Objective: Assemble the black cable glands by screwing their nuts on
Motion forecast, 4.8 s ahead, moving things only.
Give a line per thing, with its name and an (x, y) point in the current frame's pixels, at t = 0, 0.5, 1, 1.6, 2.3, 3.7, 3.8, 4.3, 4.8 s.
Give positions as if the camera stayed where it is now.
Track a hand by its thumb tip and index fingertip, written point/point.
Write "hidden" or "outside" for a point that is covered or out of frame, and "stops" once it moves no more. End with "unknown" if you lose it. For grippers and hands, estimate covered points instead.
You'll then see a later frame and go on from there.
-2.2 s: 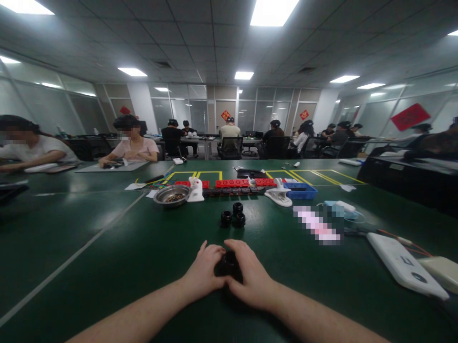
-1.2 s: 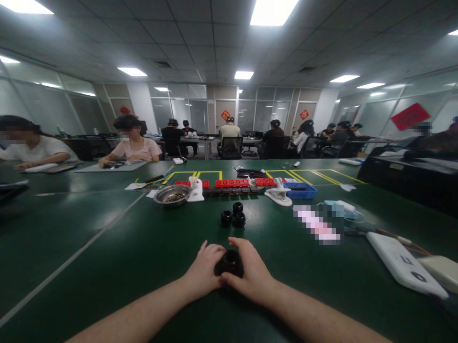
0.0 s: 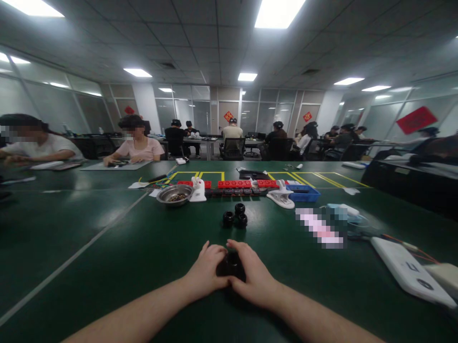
right hand: (235, 277)/(229, 244) (235, 273)/(231, 245) (234, 275)/(231, 243) (234, 275)/(231, 243) (234, 273)/(234, 243) (235, 277)/(229, 245) (234, 278)/(229, 246) (227, 284)/(229, 238) (226, 269)/(234, 238)

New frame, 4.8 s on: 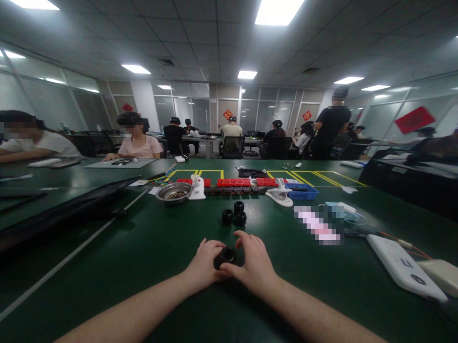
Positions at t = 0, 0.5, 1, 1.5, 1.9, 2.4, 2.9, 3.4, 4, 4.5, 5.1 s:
right hand: (225, 266)/(233, 235) (228, 263)/(234, 233) (229, 271)/(227, 239) (235, 272)/(228, 235) (225, 270)/(230, 238) (228, 269)/(230, 238) (232, 274)/(226, 239) (227, 271)/(226, 240) (231, 273)/(225, 240) (230, 267)/(228, 240) (228, 268)/(229, 239)

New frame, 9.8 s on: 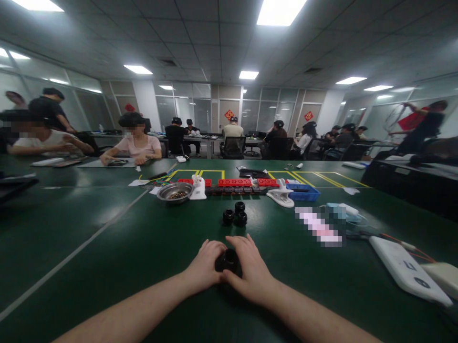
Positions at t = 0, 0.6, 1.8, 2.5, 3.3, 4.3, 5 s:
right hand: (230, 273)/(226, 241) (230, 272)/(227, 238) (231, 272)/(227, 240) (232, 266)/(229, 240) (230, 266)/(229, 242) (234, 261)/(231, 238) (229, 267)/(231, 238)

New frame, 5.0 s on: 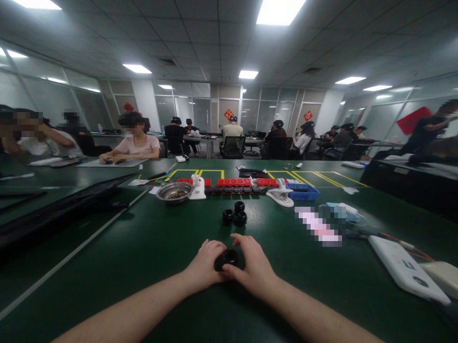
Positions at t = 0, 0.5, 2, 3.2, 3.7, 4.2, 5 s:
right hand: (229, 266)/(231, 237) (242, 270)/(230, 235) (228, 273)/(228, 239) (232, 270)/(230, 238) stops

